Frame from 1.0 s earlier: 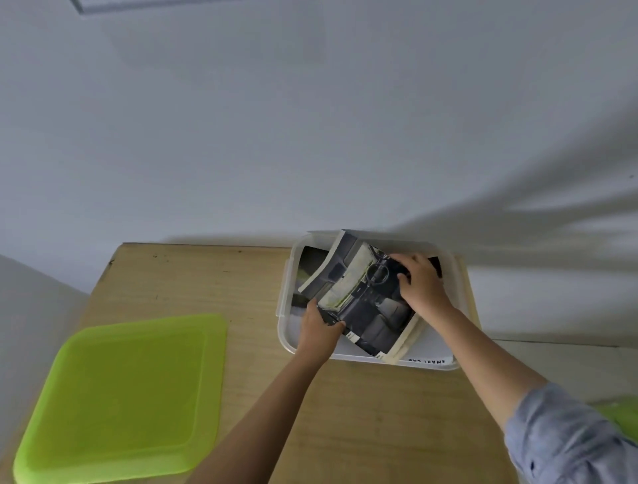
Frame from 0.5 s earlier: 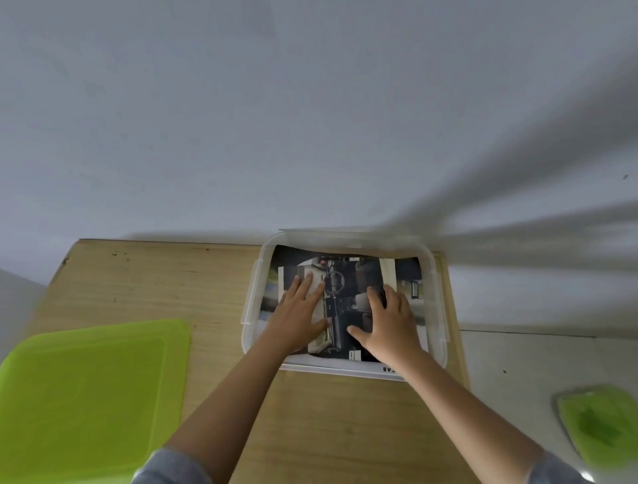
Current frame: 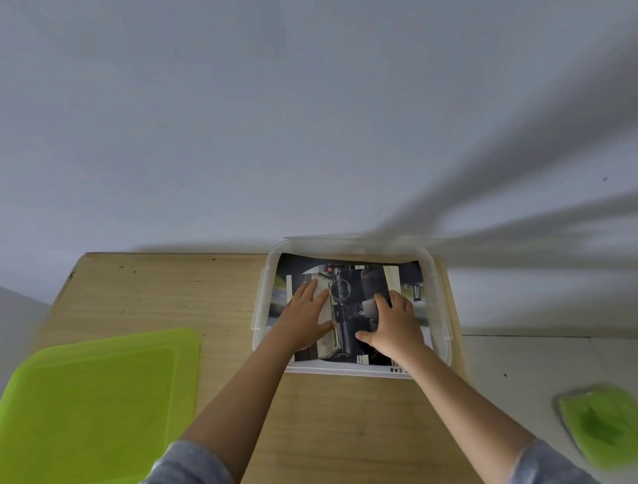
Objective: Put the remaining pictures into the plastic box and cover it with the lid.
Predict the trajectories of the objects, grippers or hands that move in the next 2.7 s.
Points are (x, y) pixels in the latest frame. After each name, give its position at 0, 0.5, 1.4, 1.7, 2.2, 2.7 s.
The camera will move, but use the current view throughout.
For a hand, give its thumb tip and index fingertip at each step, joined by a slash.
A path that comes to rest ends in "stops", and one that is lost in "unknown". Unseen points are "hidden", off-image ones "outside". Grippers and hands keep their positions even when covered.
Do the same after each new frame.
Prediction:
lime green plastic lid: (98, 414) (98, 414) (93, 422) (135, 354) (349, 319) (353, 306)
left hand: (337, 319)/(328, 283) (137, 339)/(131, 308) (30, 443)/outside (77, 380)/(29, 353) (303, 320)/(259, 285) (286, 303)/(261, 278)
right hand: (354, 328)/(376, 290) (197, 335)/(225, 304) (143, 420)/(180, 381) (189, 356)/(224, 316) (415, 328)/(445, 308) (421, 310)/(441, 288)

